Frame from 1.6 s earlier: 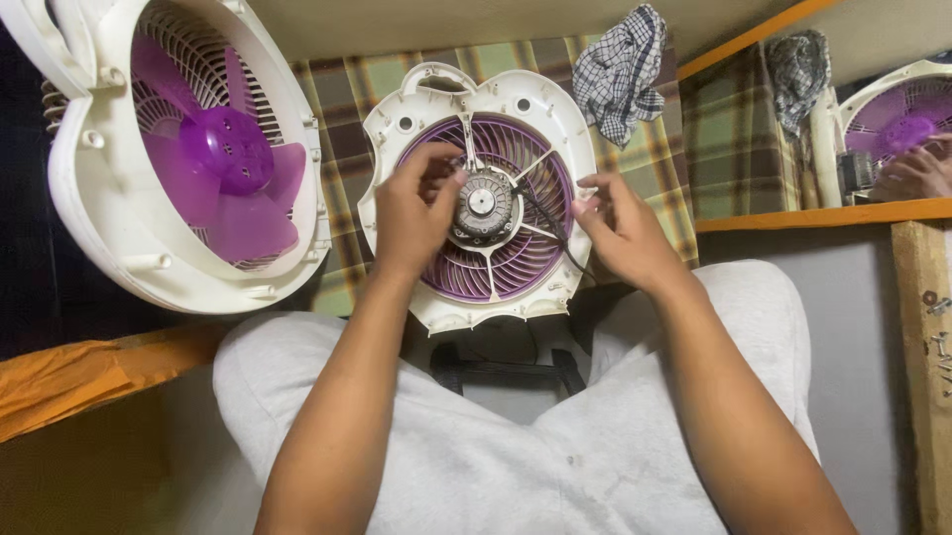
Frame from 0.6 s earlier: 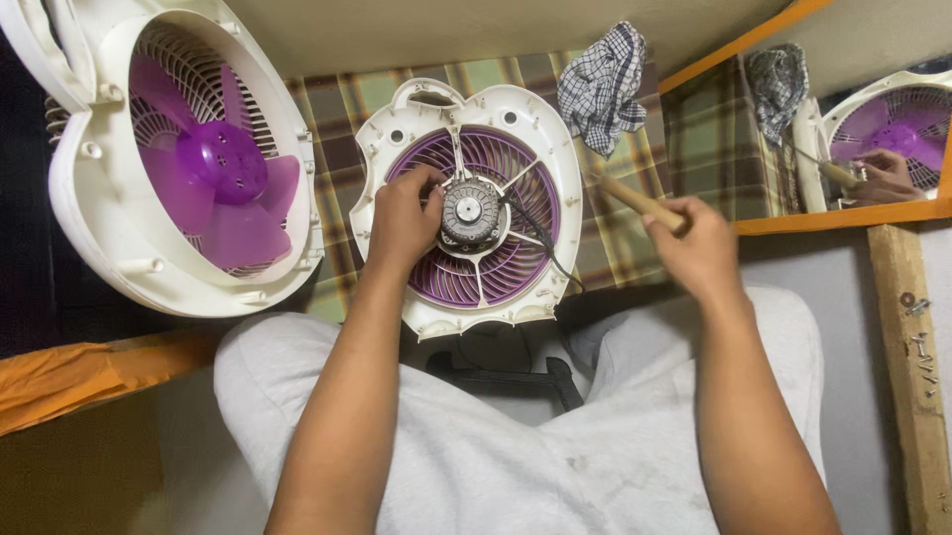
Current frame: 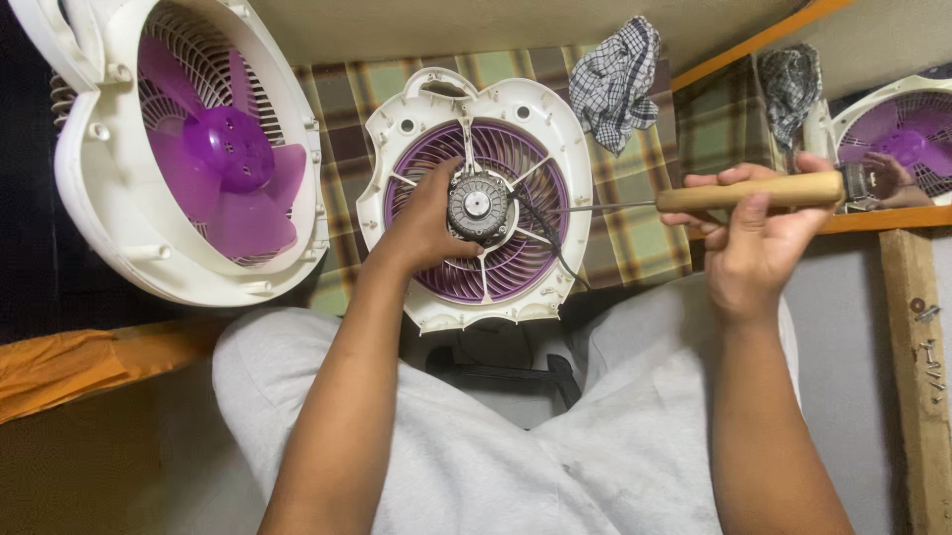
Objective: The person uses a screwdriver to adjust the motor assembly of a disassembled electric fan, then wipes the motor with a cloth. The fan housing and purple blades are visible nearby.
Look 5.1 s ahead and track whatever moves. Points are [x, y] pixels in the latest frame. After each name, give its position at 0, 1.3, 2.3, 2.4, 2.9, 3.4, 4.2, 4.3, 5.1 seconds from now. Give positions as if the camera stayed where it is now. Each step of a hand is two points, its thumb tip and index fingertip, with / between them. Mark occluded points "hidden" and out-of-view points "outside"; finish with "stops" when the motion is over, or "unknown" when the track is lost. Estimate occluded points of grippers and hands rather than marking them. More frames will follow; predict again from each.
wooden-handled screwdriver: [714, 196] [606, 221] [606, 220] [607, 221] [589, 220] [589, 218] [570, 217] [574, 223] [574, 240]
left hand: [475, 250]/[456, 159] [482, 248]/[463, 172] [484, 248]/[464, 172] [484, 248]/[464, 172] [484, 248]/[464, 173] [483, 248]/[464, 174] [478, 263]/[457, 177] [478, 274]/[454, 183] [491, 284]/[449, 210]
right hand: [758, 191]/[787, 166] [608, 231]/[648, 195] [611, 233]/[653, 193] [610, 234]/[653, 197] [591, 233]/[628, 192] [596, 226]/[632, 188] [603, 230]/[616, 184] [594, 219]/[606, 188] [579, 231]/[614, 207]

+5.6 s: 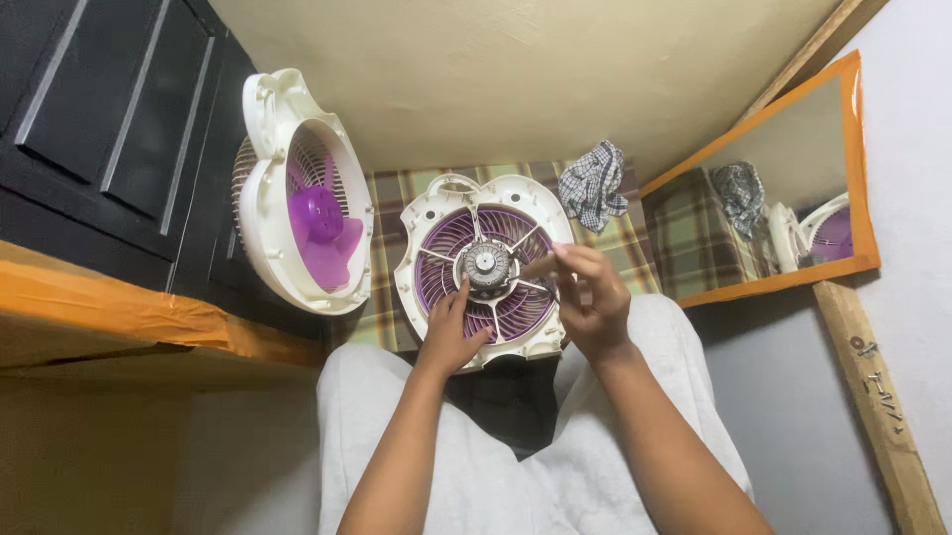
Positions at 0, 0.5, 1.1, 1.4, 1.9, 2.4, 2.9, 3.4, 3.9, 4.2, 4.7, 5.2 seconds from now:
wooden-handled screwdriver: [540, 267] [544, 267] [535, 278] [535, 270] [544, 262] [550, 259] [546, 260] [546, 263] [536, 272] [532, 267] [531, 254] [534, 230]
left hand: [491, 331]/[463, 274] [489, 334]/[467, 281] [488, 341]/[467, 286] [492, 343]/[466, 286] [488, 341]/[465, 283] [487, 341]/[463, 283] [489, 342]/[465, 283] [489, 341]/[465, 285] [486, 343]/[468, 287] [485, 337]/[470, 285] [480, 350]/[466, 285] [484, 356]/[467, 290]
right hand: [554, 268]/[560, 247] [565, 269]/[580, 258] [536, 283]/[560, 266] [553, 273]/[551, 256] [576, 272]/[570, 245] [572, 269]/[584, 244] [567, 271]/[572, 246] [556, 266]/[576, 250] [556, 276]/[554, 258] [533, 279]/[544, 258] [536, 268]/[537, 240] [545, 241]/[546, 209]

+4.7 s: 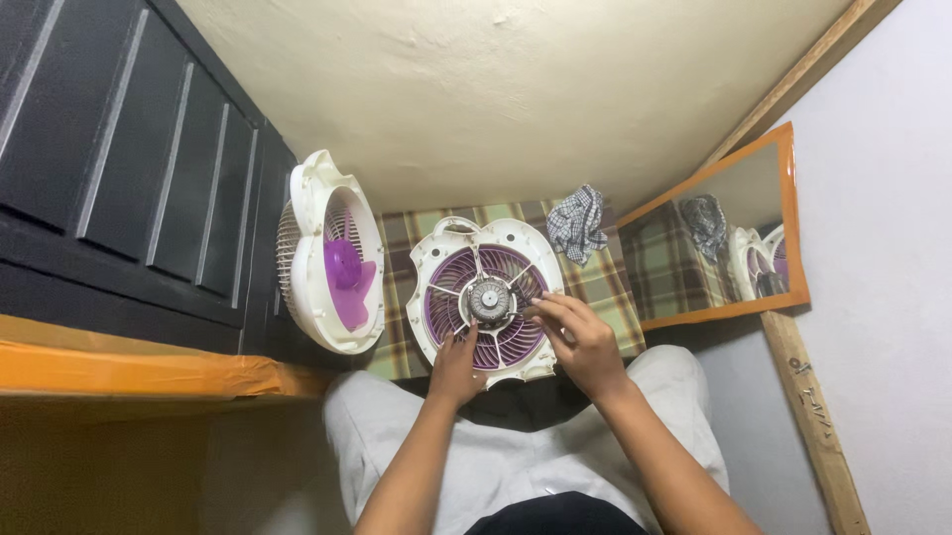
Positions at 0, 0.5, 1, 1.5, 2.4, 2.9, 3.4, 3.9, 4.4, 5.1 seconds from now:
wooden-handled screwdriver: [531, 311] [534, 291] [534, 302] [536, 287] [526, 292] [520, 291] [522, 292] [523, 290] [530, 287] [538, 286]
left hand: [485, 377]/[471, 318] [489, 383]/[471, 324] [487, 378]/[475, 336] [487, 379]/[477, 352] [484, 379]/[480, 364] [482, 378]/[479, 364] [481, 381]/[477, 368] [486, 332]/[477, 308] [488, 332]/[480, 303] [476, 353]/[471, 329]
right hand: [535, 322]/[536, 298] [543, 299]/[543, 273] [535, 315]/[539, 295] [550, 297]/[541, 258] [520, 307]/[522, 281] [528, 299]/[526, 278] [529, 302]/[529, 279] [522, 298]/[524, 283] [528, 300]/[537, 280] [542, 297]/[551, 278]

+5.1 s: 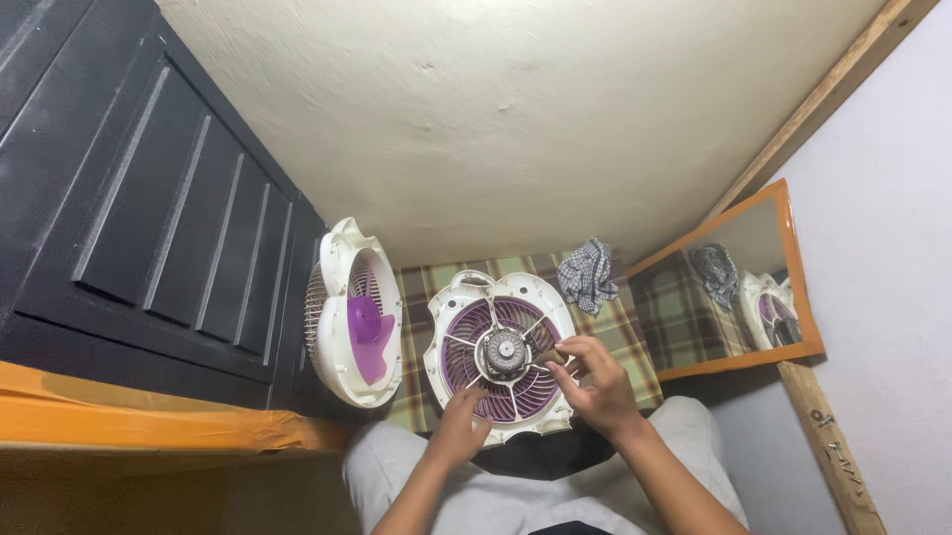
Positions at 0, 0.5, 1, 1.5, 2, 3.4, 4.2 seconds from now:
wooden-handled screwdriver: [547, 357] [541, 360] [539, 358] [538, 368] [538, 372] stops
left hand: [490, 417]/[484, 392] [508, 422]/[509, 398] [490, 402]/[482, 378] [530, 386]/[525, 361] [539, 385]/[538, 362] [537, 398]/[538, 376] [537, 390]/[536, 359]
right hand: [552, 368]/[559, 348] [553, 369]/[552, 346] [547, 370]/[548, 346] [532, 382]/[553, 362] [540, 385]/[546, 362] [548, 407]/[545, 383] [555, 395]/[543, 363]

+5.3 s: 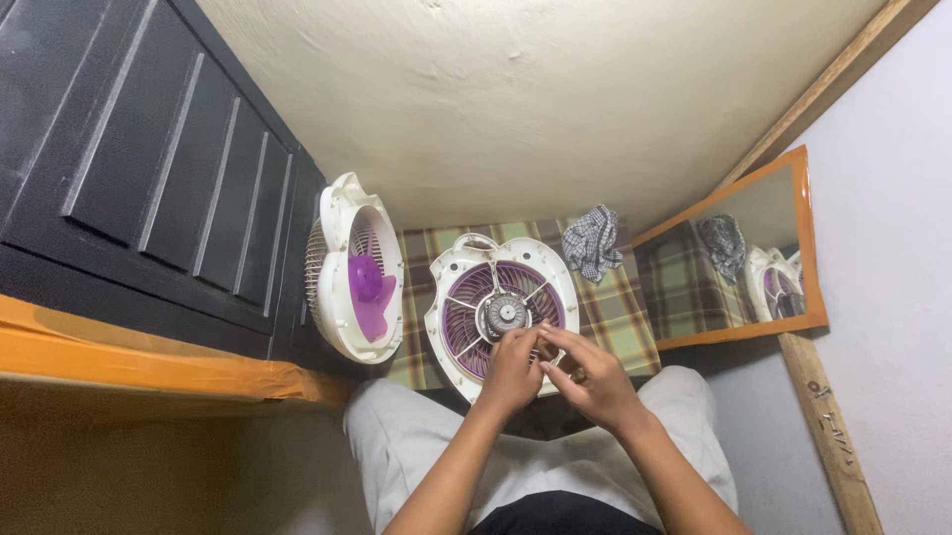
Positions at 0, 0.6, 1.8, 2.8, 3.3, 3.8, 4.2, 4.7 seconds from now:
wooden-handled screwdriver: [541, 345] [535, 349] [533, 341] [543, 323] [549, 336] [561, 343] [557, 337] [566, 331]
left hand: [541, 359]/[548, 321] [531, 362]/[542, 330] [540, 357]/[538, 326] [541, 333]/[536, 318] [546, 346]/[547, 327] [520, 377]/[510, 350] [512, 357]/[493, 328] [500, 348]/[487, 318]
right hand: [548, 369]/[545, 334] [548, 378]/[533, 347] [542, 368]/[533, 343] [547, 336]/[543, 305] [548, 351]/[560, 318] [558, 343]/[572, 322] [567, 340]/[567, 316] [583, 334]/[582, 310]

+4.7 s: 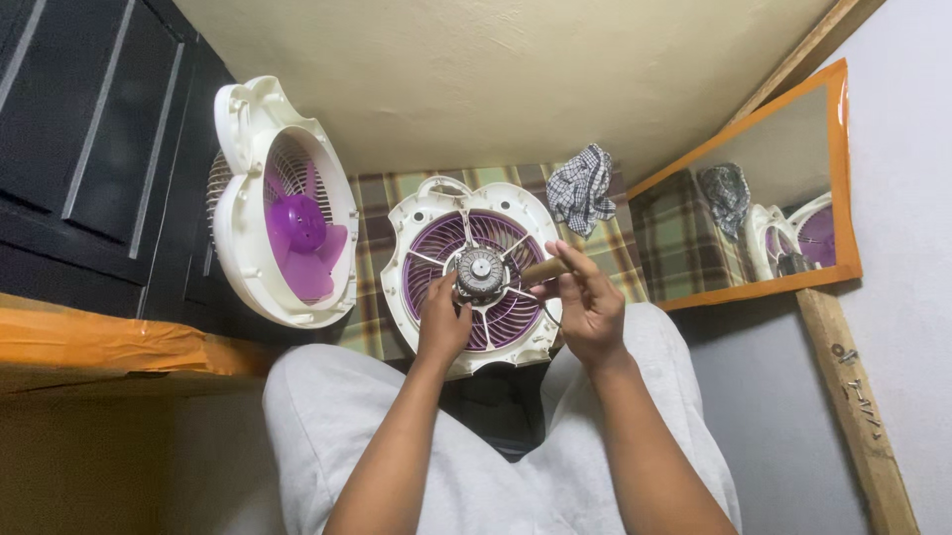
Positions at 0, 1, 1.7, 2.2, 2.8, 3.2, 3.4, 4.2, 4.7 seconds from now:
wooden-handled screwdriver: [540, 272] [539, 275] [534, 231] [493, 217] [490, 215] [489, 219] [490, 222] [467, 198] [481, 197]
left hand: [468, 304]/[453, 271] [470, 293]/[456, 250] [472, 290]/[457, 256] [475, 288]/[458, 252] stops
right hand: [560, 276]/[559, 247] [554, 284]/[578, 266] [551, 231]/[589, 197] [500, 216]/[522, 182] [490, 216]/[513, 182] [492, 220]/[514, 187] [492, 221]/[516, 191] [473, 173]/[480, 156] [493, 166]/[510, 157]

